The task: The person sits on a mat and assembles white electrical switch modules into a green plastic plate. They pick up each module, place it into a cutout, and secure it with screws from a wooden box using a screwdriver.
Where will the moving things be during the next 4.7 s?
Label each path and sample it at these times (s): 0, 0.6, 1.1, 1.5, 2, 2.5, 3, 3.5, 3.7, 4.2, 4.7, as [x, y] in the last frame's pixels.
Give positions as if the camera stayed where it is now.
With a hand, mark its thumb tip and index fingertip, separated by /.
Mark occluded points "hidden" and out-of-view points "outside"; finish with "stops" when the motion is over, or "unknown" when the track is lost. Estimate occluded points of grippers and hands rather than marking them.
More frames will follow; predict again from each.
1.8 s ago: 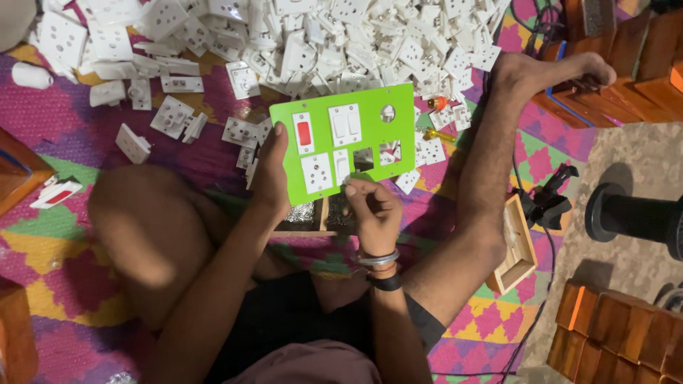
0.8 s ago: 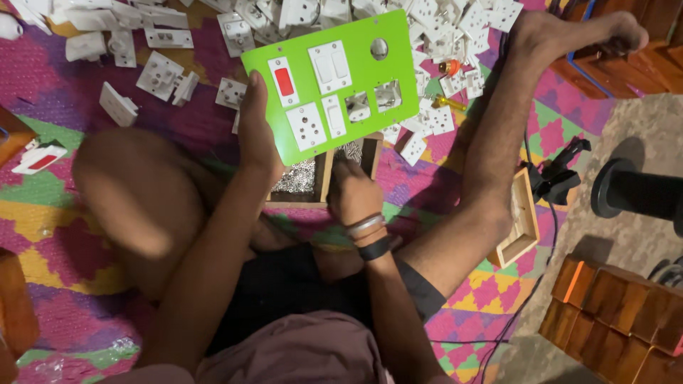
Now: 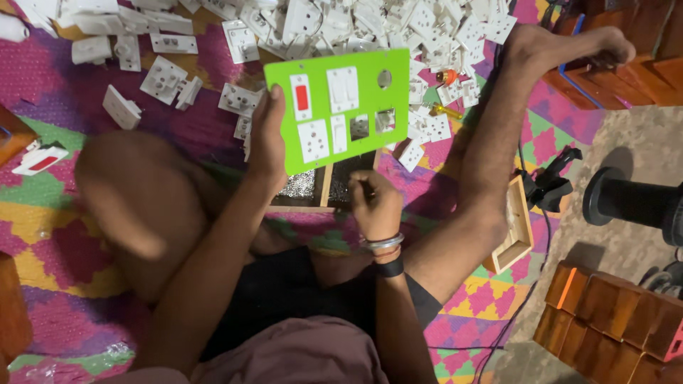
green plastic switch plate with white modules: [338, 110] [335, 116] [361, 131] [365, 136] [359, 129] [402, 113] [370, 103] [277, 63] [294, 65] [330, 84] [350, 101]
left hand: [274, 92]/[297, 79] [274, 96]/[297, 86] [297, 105]/[321, 100] [305, 111]/[327, 106] [291, 105]/[316, 98] [368, 215]/[383, 154] [317, 117]/[336, 101] [194, 83]/[227, 56] [214, 87]/[249, 64] [263, 101]/[298, 89] [298, 115]/[324, 103]
right hand: [354, 180]/[355, 173] [345, 186]/[346, 183] [363, 163]/[365, 159] [363, 155]/[363, 151] [388, 150]/[395, 160] [435, 150]/[432, 142] [383, 63]/[390, 80] [308, 187]/[309, 182] [296, 184]/[301, 183] [328, 176]/[328, 171] [359, 127]/[361, 122]

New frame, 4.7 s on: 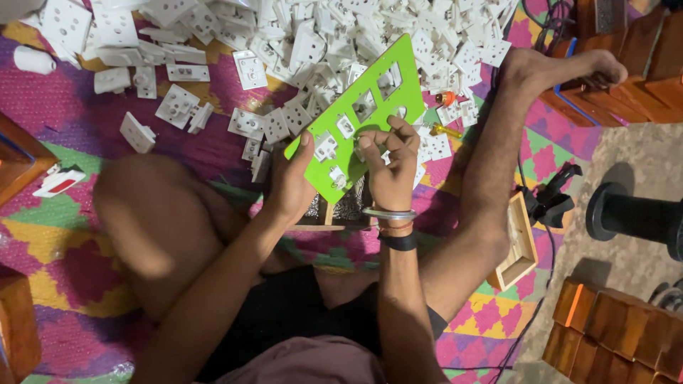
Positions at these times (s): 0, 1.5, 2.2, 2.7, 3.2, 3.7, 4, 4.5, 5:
green plastic switch plate with white modules: [355, 121] [356, 123] [361, 127] [361, 128] [358, 129] [358, 129] [358, 132] [341, 112] [321, 92]
left hand: [306, 134]/[330, 123] [300, 137]/[330, 124] [309, 140]/[333, 130] [311, 143]/[338, 133] [305, 141]/[336, 131] [305, 142]/[335, 131] [304, 143]/[335, 133] [286, 126]/[320, 122] [256, 112]/[293, 96]
right hand: [364, 145]/[365, 140] [350, 147]/[361, 136] [359, 150]/[366, 142] [360, 150]/[367, 143] [341, 157]/[365, 143] [343, 155]/[366, 144] [342, 157]/[365, 148] [362, 164]/[374, 163] [304, 212]/[305, 217]

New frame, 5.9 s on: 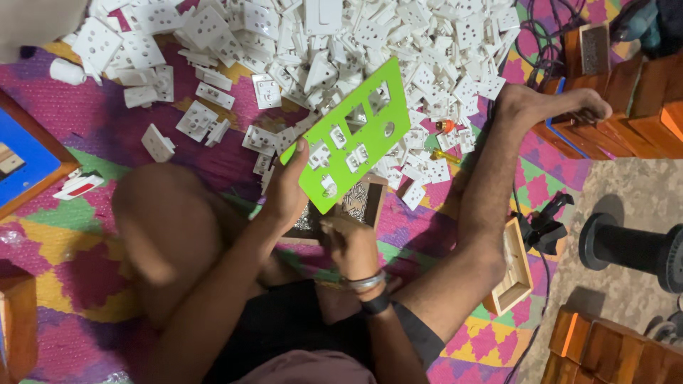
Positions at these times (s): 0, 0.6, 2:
green plastic switch plate with white modules: [348, 134] [374, 168] [379, 171]
left hand: [300, 142]/[322, 133] [337, 168]/[359, 162] [346, 177]/[361, 164]
right hand: [329, 226]/[322, 219] [379, 163]/[375, 160] [388, 158]/[397, 165]

